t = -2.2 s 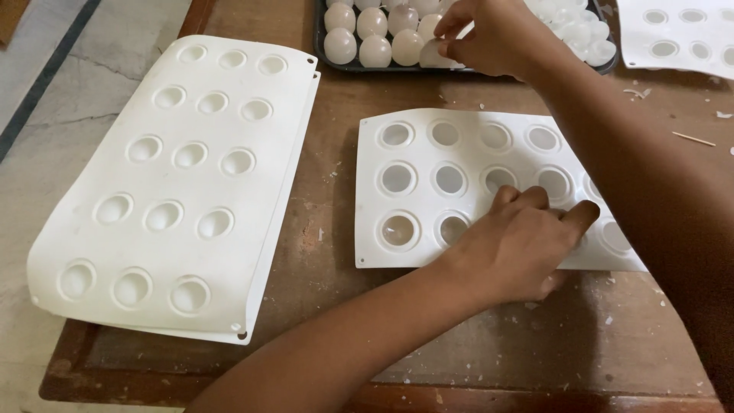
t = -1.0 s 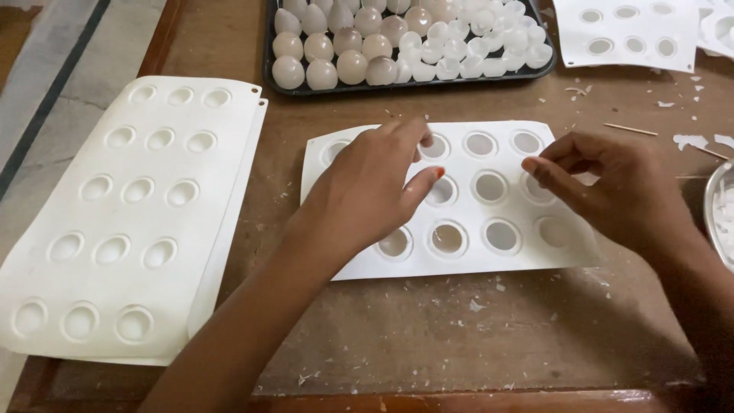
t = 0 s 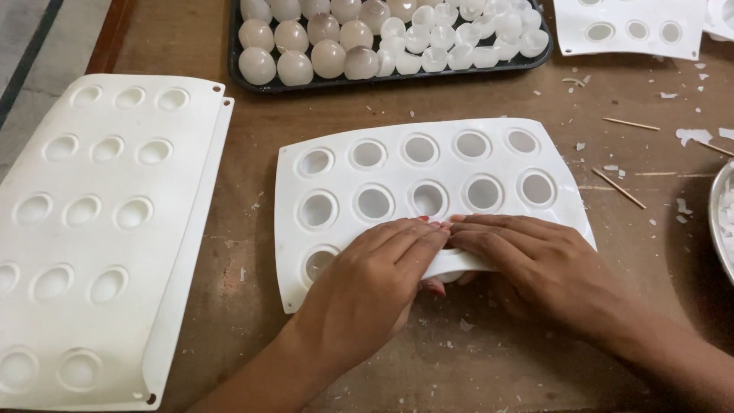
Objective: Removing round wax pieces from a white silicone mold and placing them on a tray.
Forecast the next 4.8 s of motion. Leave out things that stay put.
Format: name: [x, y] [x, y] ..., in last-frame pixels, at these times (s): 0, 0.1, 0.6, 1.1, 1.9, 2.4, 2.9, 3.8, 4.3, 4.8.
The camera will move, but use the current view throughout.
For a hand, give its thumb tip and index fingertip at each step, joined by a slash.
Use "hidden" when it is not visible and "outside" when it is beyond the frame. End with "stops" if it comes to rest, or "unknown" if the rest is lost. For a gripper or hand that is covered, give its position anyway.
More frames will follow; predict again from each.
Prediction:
white silicone mold: [428, 206] [427, 205] [431, 215] [430, 220] [434, 224] [421, 211] [417, 221] stops
round translucent wax piece: hidden hidden hidden [451, 217] [450, 214] [438, 217] [461, 256] [482, 274] [504, 233] [534, 207]
left hand: [444, 275]/[445, 235] [440, 273]/[438, 234] [446, 264]/[444, 234] [441, 242]/[426, 224] [412, 244]/[416, 229] [390, 248]/[396, 228] [443, 271]/[435, 257] [401, 287]/[417, 220] [426, 280]/[434, 218] [420, 263]/[432, 218]
right hand: [493, 278]/[460, 227] [483, 277]/[460, 228] [482, 260]/[472, 226] [479, 244]/[494, 226] [476, 253]/[480, 256] [487, 280]/[483, 254] [451, 294]/[442, 238] [476, 300]/[486, 232] [499, 257]/[484, 217] [540, 224]/[510, 203]

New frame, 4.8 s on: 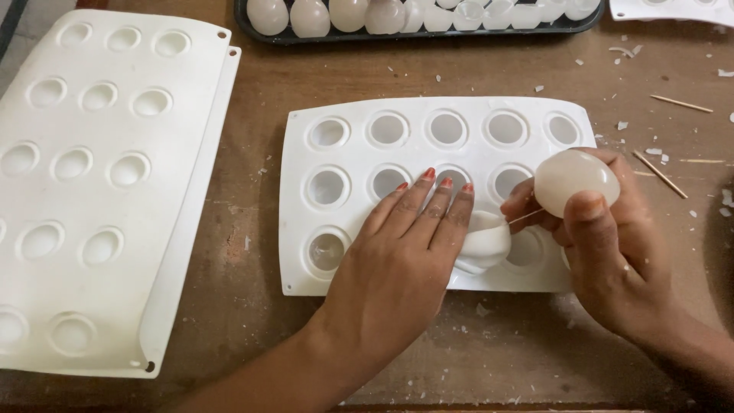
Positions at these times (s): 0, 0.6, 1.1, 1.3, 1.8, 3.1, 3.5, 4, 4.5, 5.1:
round translucent wax piece: [576, 184] [664, 146] [627, 185] [567, 217] [582, 208] [576, 190] [536, 214] [497, 253] [495, 248] [524, 155]
left hand: [445, 237]/[461, 189] [447, 236]/[457, 191] [465, 245]/[477, 224] [438, 263]/[459, 244] [441, 297]/[428, 286] [478, 278]/[491, 239] [501, 278]/[475, 219] [493, 264]/[484, 211] [480, 250]/[485, 219] [455, 238]/[463, 199]
right hand: [588, 200]/[550, 177] [718, 134]/[625, 157] [642, 188]/[602, 159] [581, 220]/[541, 190] [589, 220]/[548, 188] [556, 217]/[565, 163] [528, 251]/[543, 174] [498, 285]/[499, 214] [506, 304]/[511, 201] [543, 177]/[527, 134]

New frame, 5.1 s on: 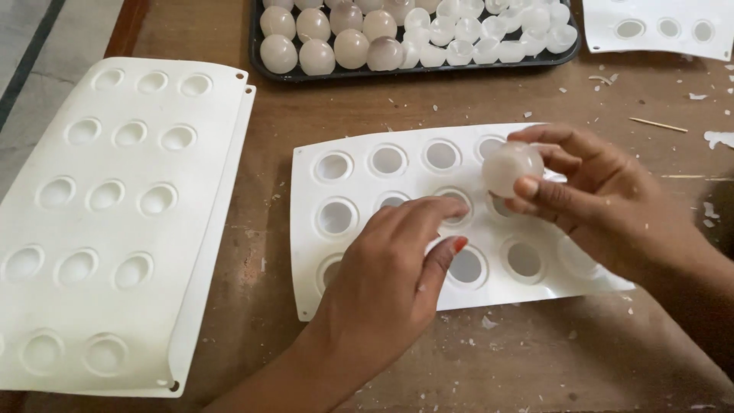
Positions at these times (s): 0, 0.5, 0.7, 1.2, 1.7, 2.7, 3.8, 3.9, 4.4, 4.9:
white silicone mold: [452, 212] [451, 216] [448, 213] [446, 211] [450, 221] [474, 198] [501, 192] [503, 192] [507, 200] [505, 207]
round translucent wax piece: [512, 170] [440, 4] [413, 9] [405, 13] [418, 23] stops
round translucent wax piece: hidden hidden hidden hidden hidden [418, 256] hidden hidden [490, 219] [482, 206]
left hand: [452, 248]/[458, 211] [423, 262]/[435, 250] [420, 260]/[430, 255] [421, 265]/[427, 265] [390, 243]/[406, 213] [401, 308]/[423, 179] [481, 280]/[469, 225] [485, 273]/[478, 223] [497, 251]/[480, 208] [472, 229]/[458, 188]
right hand: [530, 189]/[513, 151] [439, 24]/outside [410, 31]/outside [407, 36]/outside [483, 91]/[476, 62] [476, 295]/[439, 238] [498, 270]/[485, 213] [504, 267]/[493, 212] [497, 251]/[521, 217] [507, 229]/[516, 210]

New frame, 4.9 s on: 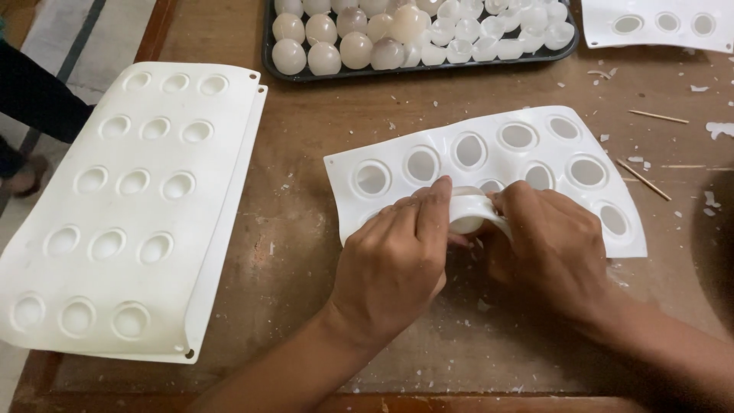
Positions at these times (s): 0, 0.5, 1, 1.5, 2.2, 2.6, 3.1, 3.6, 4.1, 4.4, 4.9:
round translucent wax piece: [466, 195] [464, 195] [464, 198] [458, 193] [471, 239] [489, 241] [511, 208] [530, 187] [579, 153] [573, 157] [549, 161]
left hand: [453, 216]/[439, 177] [433, 215]/[438, 175] [428, 216]/[443, 180] [407, 200]/[443, 152] [435, 217]/[449, 159] [424, 253]/[441, 190] [440, 280]/[446, 213] [445, 289]/[448, 212] [441, 271]/[467, 193] [449, 242]/[475, 188] [446, 260]/[453, 246]
right hand: [495, 219]/[501, 200] [498, 222]/[502, 220] [495, 230]/[495, 226] [479, 250]/[485, 230] [481, 280]/[464, 209] [481, 271]/[500, 216] [515, 228]/[497, 196] [551, 186]/[512, 178] [612, 147]/[547, 154] [600, 152]/[546, 158] [574, 152]/[529, 167]

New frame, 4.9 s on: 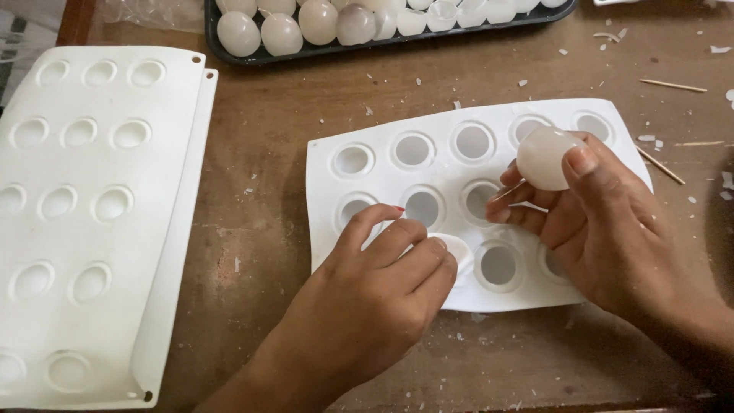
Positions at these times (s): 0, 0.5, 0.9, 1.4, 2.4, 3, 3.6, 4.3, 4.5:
white silicone mold: [482, 203] [475, 209] [474, 215] [473, 220] [475, 213] [472, 216] stops
round translucent wax piece: [550, 158] [544, 158] [542, 157] [541, 157] [547, 161] [532, 197] [481, 251] [463, 258] [466, 261]
left hand: [434, 280]/[441, 262] [424, 292]/[417, 299] [446, 321]/[423, 313] [445, 329]/[423, 317] [417, 321]/[421, 316] [453, 356]/[421, 320] [490, 312]/[457, 204] [481, 305]/[457, 235] [487, 310]/[454, 231]
right hand: [582, 149]/[527, 163] [574, 150]/[524, 152] [570, 148]/[521, 162] [572, 146]/[515, 160] [596, 146]/[529, 150] [521, 234]/[519, 171] [479, 291]/[472, 205] [512, 261]/[508, 240] [511, 264]/[511, 243]

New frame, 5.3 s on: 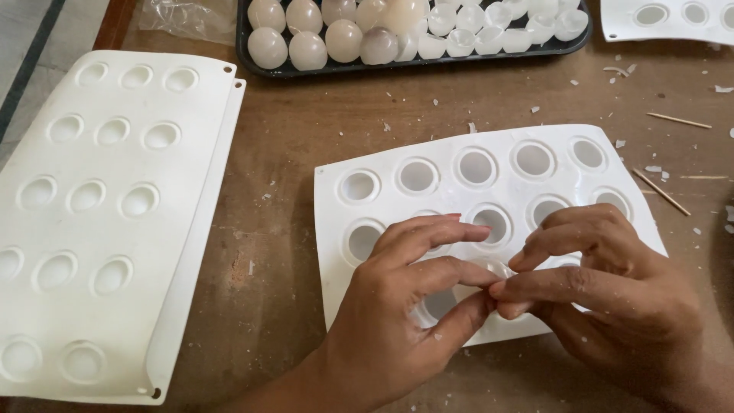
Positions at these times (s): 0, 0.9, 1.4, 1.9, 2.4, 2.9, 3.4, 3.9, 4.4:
round translucent wax piece: [487, 279] [480, 277] [487, 261] [480, 280] [475, 286] [506, 257] [488, 241] [488, 246] [519, 259]
left hand: [488, 314]/[495, 281] [478, 268]/[482, 254] [448, 234]/[460, 205] [488, 278]/[488, 262] [458, 249]/[456, 234] [485, 284]/[484, 228] [480, 271]/[475, 220] [486, 281]/[485, 222] [479, 269]/[486, 229]
right hand: [504, 309]/[502, 285] [481, 320]/[469, 247] [503, 297]/[484, 232] [494, 319]/[481, 248] [488, 329]/[477, 257] [524, 301]/[515, 227] [499, 308]/[498, 204] [537, 233]/[492, 219] [498, 306]/[486, 210]

